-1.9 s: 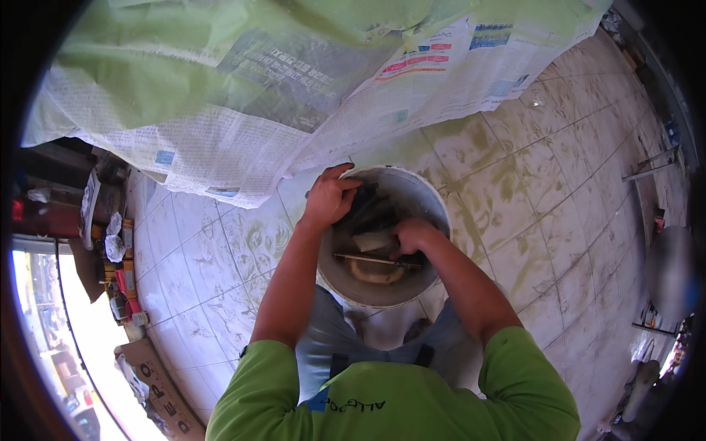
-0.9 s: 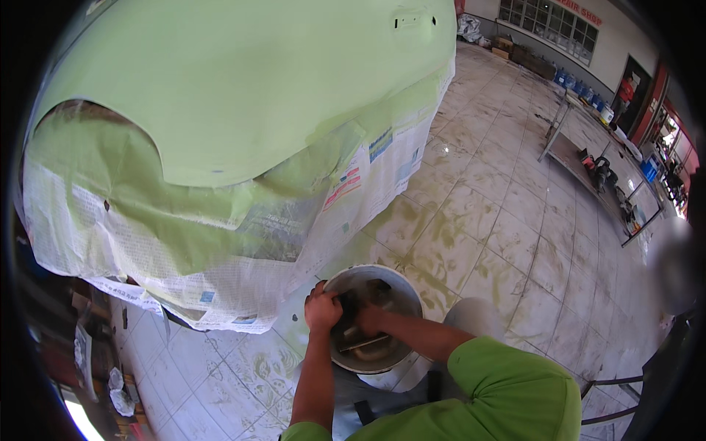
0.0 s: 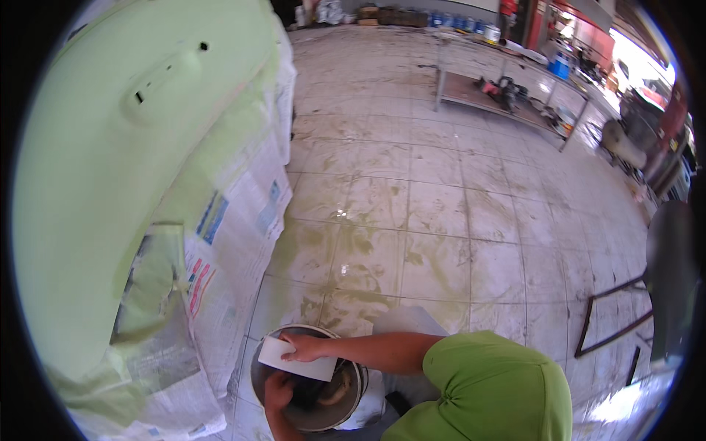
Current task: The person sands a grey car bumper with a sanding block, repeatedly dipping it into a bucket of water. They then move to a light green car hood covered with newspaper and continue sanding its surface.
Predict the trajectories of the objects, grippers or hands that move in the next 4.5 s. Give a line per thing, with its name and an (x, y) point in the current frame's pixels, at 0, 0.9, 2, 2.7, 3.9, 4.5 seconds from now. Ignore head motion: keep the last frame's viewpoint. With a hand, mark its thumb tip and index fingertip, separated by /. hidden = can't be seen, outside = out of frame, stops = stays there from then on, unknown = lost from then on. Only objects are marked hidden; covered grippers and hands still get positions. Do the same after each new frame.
white rectangular foam block: (297, 359) (301, 346) (312, 357) stops
left hand: (294, 383)/(289, 367) (248, 311)/(230, 292) (189, 279)/(171, 272) (259, 422)/(263, 408) outside (400, 409)/(398, 403)
right hand: (283, 359)/(281, 345) (310, 360)/(305, 350) (479, 364)/(475, 364) (456, 326)/(454, 324) (401, 391)/(405, 385) (342, 356)/(339, 354)

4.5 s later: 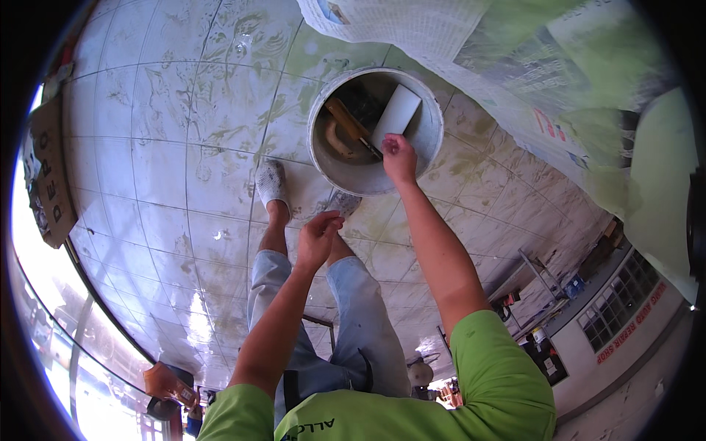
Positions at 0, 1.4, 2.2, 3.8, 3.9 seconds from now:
thin black sanding pad: (345, 119) (336, 181) (328, 168) hidden hidden
left hand: (335, 222)/(338, 215) (331, 179)/(321, 168) (326, 166)/(329, 170) (355, 126)/(350, 82) (373, 104)/(374, 65)
right hand: (384, 141)/(387, 136) (376, 110)/(380, 95) (374, 149)/(387, 123) (329, 144)/(332, 136) (341, 138)/(344, 136)

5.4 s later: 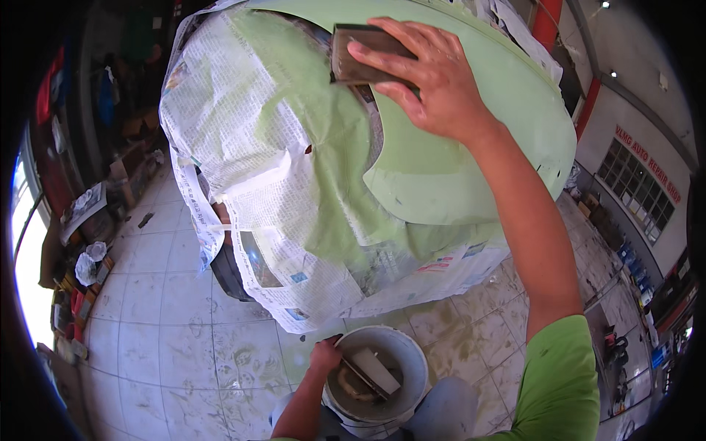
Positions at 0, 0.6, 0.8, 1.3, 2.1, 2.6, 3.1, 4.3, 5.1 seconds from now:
brown sanding block with black sandpaper: (372, 56) (367, 82) (386, 132) (374, 104) (396, 159) (378, 114) (371, 58) (399, 169) (413, 180)
right hand: (389, 100)/(358, 71) (382, 116)/(354, 86) (395, 148)/(365, 127) (385, 136)/(353, 112) (398, 175)/(378, 153) (387, 141)/(366, 115) (391, 100)/(364, 70) (400, 185)/(389, 162) (408, 190)/(388, 174)

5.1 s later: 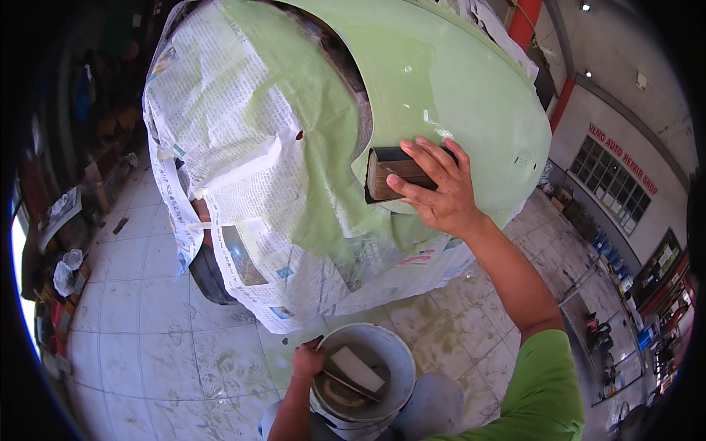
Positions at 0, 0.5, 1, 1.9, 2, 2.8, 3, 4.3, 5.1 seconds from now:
brown sanding block with black sandpaper: (405, 174) (397, 110) (365, 21) (355, 32) (359, 51) (362, 92) (400, 180) (391, 135) (415, 180)
right hand: (399, 185)/(380, 167) (400, 133)/(378, 104) (375, 58)/(355, 25) (368, 71)/(346, 37) (363, 90)/(344, 52) (368, 130)/(356, 95) (387, 189)/(381, 165) (387, 165)/(379, 139) (346, 371)/(343, 368)

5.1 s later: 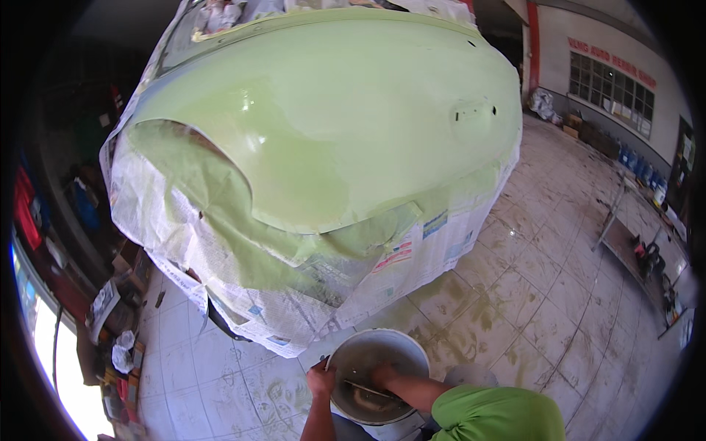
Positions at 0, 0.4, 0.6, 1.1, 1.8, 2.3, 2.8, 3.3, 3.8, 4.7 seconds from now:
brown sanding block with black sandpaper: (316, 205) (337, 219) (295, 136) (266, 83) (183, 146) (236, 103) (202, 96) (158, 108) (148, 115) (151, 141)
left hand: (335, 365)/(329, 356) (330, 371)/(326, 363) (336, 370)/(334, 362) (353, 430)/(335, 422) outside/(377, 440) outside outside outside outside outside
right hand: (374, 378)/(371, 375) (358, 242)/(322, 235) (314, 152)/(277, 149) (276, 99)/(240, 103) (214, 138)/(182, 155) (245, 117)/(211, 127) (216, 105)/(181, 110) (184, 109)/(153, 116) (172, 119)/(145, 124) (177, 150)/(151, 154)

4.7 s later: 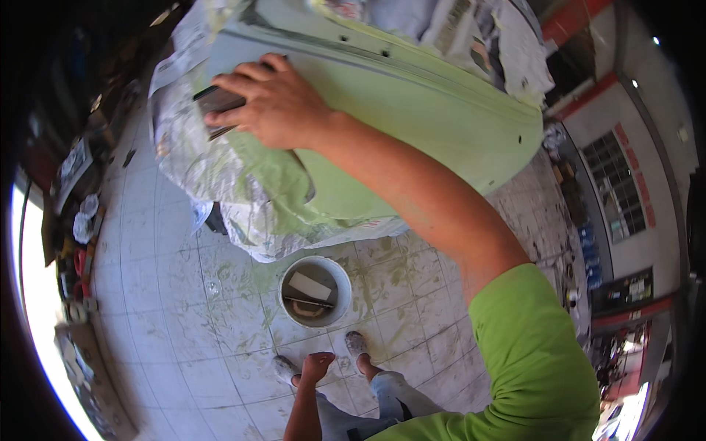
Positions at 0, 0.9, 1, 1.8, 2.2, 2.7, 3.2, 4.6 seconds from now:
white plastic bucket: (314, 292) (314, 292) (314, 292) (314, 292) (314, 292) (314, 292) (334, 293) (432, 289)
brown sanding block with black sandpaper: (224, 108) (357, 337) (360, 330) (382, 318) (406, 382) (396, 343) (350, 316) hidden
left hand: (334, 357)/(333, 356) (296, 316)/(293, 313) (306, 315)/(301, 317) (399, 250)/(405, 246) (465, 183)/(480, 176) (465, 187)/(476, 185) (466, 188)/(477, 183) (470, 187)/(487, 178)
right hand: (255, 131)/(224, 127) (355, 331)/(357, 325) (368, 328)/(368, 325) (392, 317)/(385, 314) (414, 375)/(408, 378) (403, 338)/(397, 337) (358, 309)/(351, 310) (377, 310)/(380, 318)

